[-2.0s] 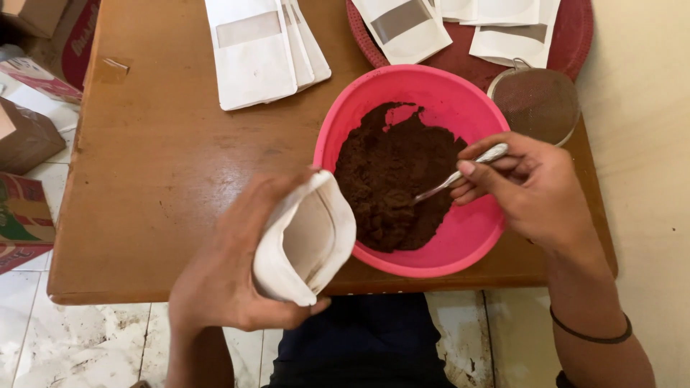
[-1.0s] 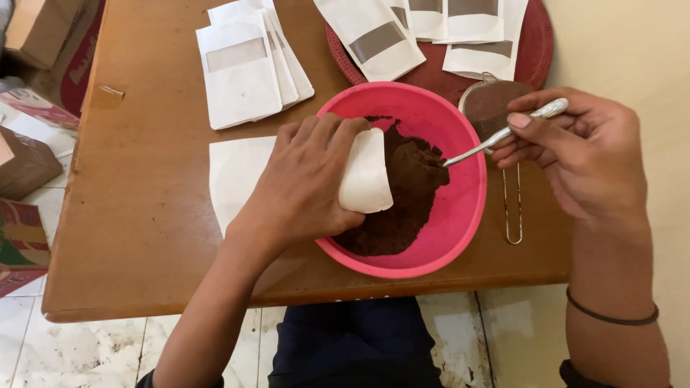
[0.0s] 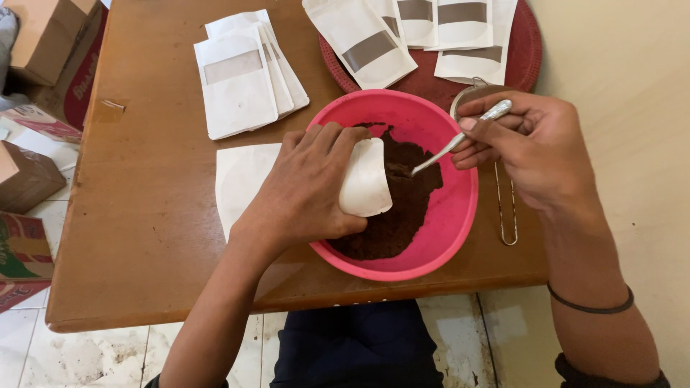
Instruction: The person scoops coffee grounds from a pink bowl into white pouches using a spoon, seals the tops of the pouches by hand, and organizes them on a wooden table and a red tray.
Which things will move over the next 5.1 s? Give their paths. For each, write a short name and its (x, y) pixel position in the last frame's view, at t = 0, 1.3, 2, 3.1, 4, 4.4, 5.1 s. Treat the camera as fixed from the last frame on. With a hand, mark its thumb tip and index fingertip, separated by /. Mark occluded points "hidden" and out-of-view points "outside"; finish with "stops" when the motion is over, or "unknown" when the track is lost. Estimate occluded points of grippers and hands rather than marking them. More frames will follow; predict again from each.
white stand-up pouch with window: (305, 188) (285, 211) (246, 206) (242, 207) (283, 208) (287, 206) (291, 211)
metal spoon: (444, 151) (323, 206) (233, 233) (240, 229) (429, 160) (412, 175) (394, 184)
left hand: (361, 225)/(365, 143) (321, 253)/(273, 152) (298, 239)/(208, 155) (298, 236)/(202, 154) (313, 233)/(286, 156) (313, 234)/(291, 156) (321, 240)/(292, 157)
right hand: (460, 122)/(459, 113) (341, 214)/(340, 186) (270, 265)/(248, 260) (321, 240)/(293, 260) (449, 165)/(449, 158) (416, 176)/(414, 167) (403, 174)/(403, 167)

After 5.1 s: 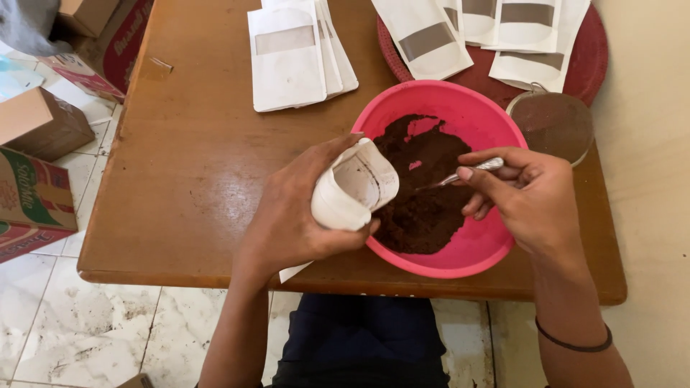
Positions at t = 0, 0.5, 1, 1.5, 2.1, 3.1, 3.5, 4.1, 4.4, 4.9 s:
white stand-up pouch with window: (348, 192) (354, 191) (347, 188) (358, 184) (415, 178) (306, 196) (306, 193) (308, 191) (281, 184) (318, 196)
metal spoon: (447, 180) (494, 169) (542, 159) (537, 160) (511, 145) (312, 214) (313, 219) (405, 182) (486, 151) (459, 156)
left hand: (374, 226)/(358, 137) (380, 237)/(390, 135) (395, 219)/(416, 135) (410, 218)/(436, 130) (423, 225)/(446, 125) (345, 236)/(283, 130) (343, 234)/(284, 128) (341, 229)/(295, 129) (325, 222)/(271, 124) (347, 255)/(335, 143)
right hand: (460, 171)/(459, 164) (520, 157)/(523, 145) (584, 136)/(590, 124) (569, 139)/(575, 129) (527, 118)/(537, 111) (350, 259)/(333, 241) (369, 320)/(338, 276) (529, 264)/(496, 247) (536, 160)/(542, 149) (459, 164)/(464, 152)

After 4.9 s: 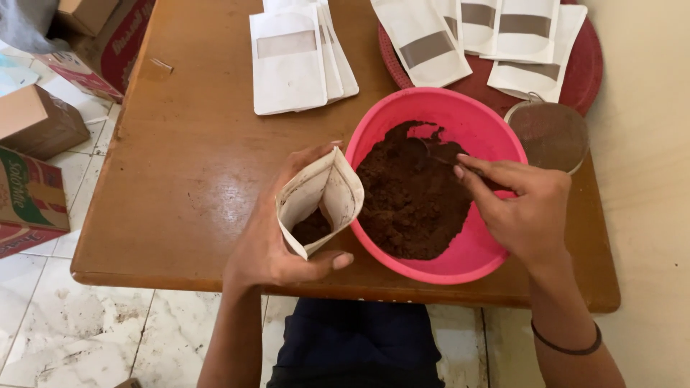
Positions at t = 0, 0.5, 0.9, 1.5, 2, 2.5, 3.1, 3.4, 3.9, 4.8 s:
white stand-up pouch with window: (319, 202) (265, 207) (320, 193) (339, 179) (346, 179) (319, 180) (293, 178) (295, 182) (282, 180) (254, 194)
metal spoon: (458, 164) (438, 176) (454, 172) (529, 164) (505, 168) (370, 219) (322, 210) (322, 215) (443, 163) (472, 208)
left hand: (347, 260)/(336, 149) (307, 265)/(286, 148) (341, 244)/(314, 133) (374, 216)/(386, 126) (388, 218)/(399, 120) (350, 227)/(327, 116) (324, 218)/(289, 119) (326, 221)/(292, 122) (314, 226)/(270, 134) (312, 241)/(248, 202)
right hand: (458, 171)/(463, 160) (456, 172)/(455, 165) (491, 158)/(491, 149) (584, 142)/(586, 129) (538, 151)/(543, 132) (428, 278)/(403, 258) (399, 245)/(369, 247) (393, 233)/(375, 239) (507, 205)/(524, 202) (486, 225)/(493, 200)

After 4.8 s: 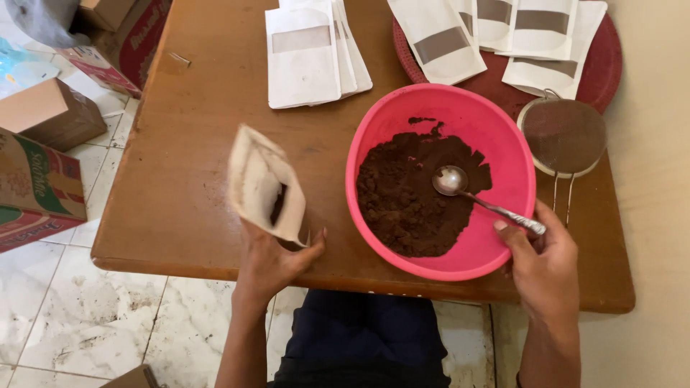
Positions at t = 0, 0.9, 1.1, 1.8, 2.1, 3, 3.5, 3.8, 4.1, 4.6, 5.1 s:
white stand-up pouch with window: (267, 185) (59, 334) (137, 370) (471, 110) (472, 63) (454, 95) (410, 55) (379, 51) (378, 55) (458, 88) (458, 91)
metal spoon: (485, 203) (250, 192) stops
pink plastic bowl: (441, 182) (208, 171) stops
left hand: (324, 234)/(262, 193) outside/(155, 323) (213, 357)/(220, 310) (490, 177)/(429, 85) (462, 111)/(411, 34) (455, 184)/(458, 90) (431, 124)/(411, 89) (396, 83)/(369, 60) (394, 80)/(368, 53) (439, 129)/(431, 92) (444, 163)/(434, 133)
right hand: (499, 220)/(506, 196) (289, 242)/(303, 183) (325, 238)/(324, 202) (427, 222)/(439, 187) (444, 154)/(439, 121) (467, 176)/(454, 160) (481, 128)/(465, 118) (598, 81)/(521, 97) (598, 83)/(515, 98) (448, 150)/(451, 122) (440, 152)/(446, 130)

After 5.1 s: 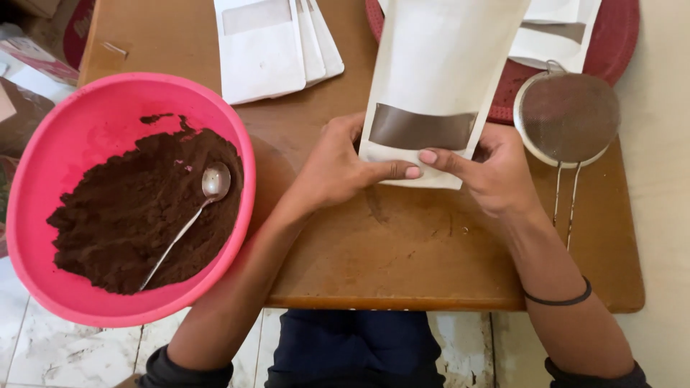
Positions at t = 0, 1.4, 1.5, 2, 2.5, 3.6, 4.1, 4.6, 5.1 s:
white stand-up pouch with window: (437, 84) (433, 96) (431, 97) (428, 121) (423, 144) (412, 188) (411, 194) stops
left hand: (421, 176)/(409, 139) (421, 148)/(408, 149) (421, 146)/(407, 147) (423, 151)/(410, 150) (427, 149)/(415, 150) (424, 141)/(403, 155) stops
right hand: (420, 158)/(426, 130) (421, 155)/(426, 128) (422, 156)/(427, 128) (430, 153)/(439, 132) (429, 153)/(438, 140) (423, 143)/(431, 134) (419, 140)/(427, 139) (422, 139)/(429, 136) (425, 140)/(431, 136)

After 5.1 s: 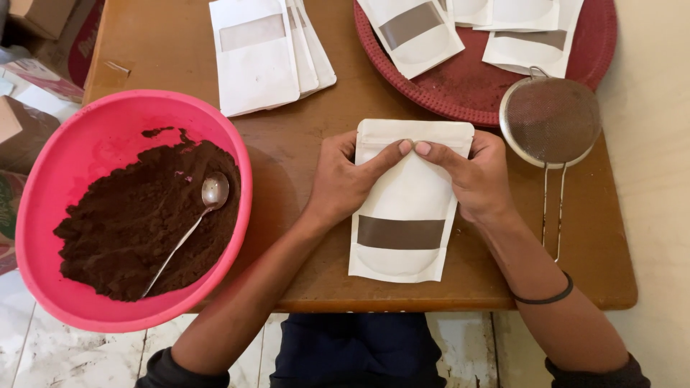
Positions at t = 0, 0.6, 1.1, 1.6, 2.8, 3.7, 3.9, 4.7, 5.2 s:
white stand-up pouch with window: (408, 199) (407, 195) (408, 193) (407, 192) (403, 182) (402, 199) (404, 201) (408, 188) (406, 177)
left hand: (411, 141)/(397, 155) (408, 140)/(392, 149) (404, 137)/(390, 144) (401, 136)/(388, 142) (369, 116)/(372, 138) (413, 143)/(395, 154) (410, 145)/(393, 156) (393, 133)/(379, 141) (378, 119)/(368, 129)
right hand: (417, 144)/(423, 140) (417, 141)/(425, 135) (422, 137)/(430, 132) (424, 136)/(431, 132) (442, 128)/(444, 125) (411, 146)/(419, 141) (414, 146)/(421, 140) (432, 131)/(446, 125) (449, 125)/(461, 124)

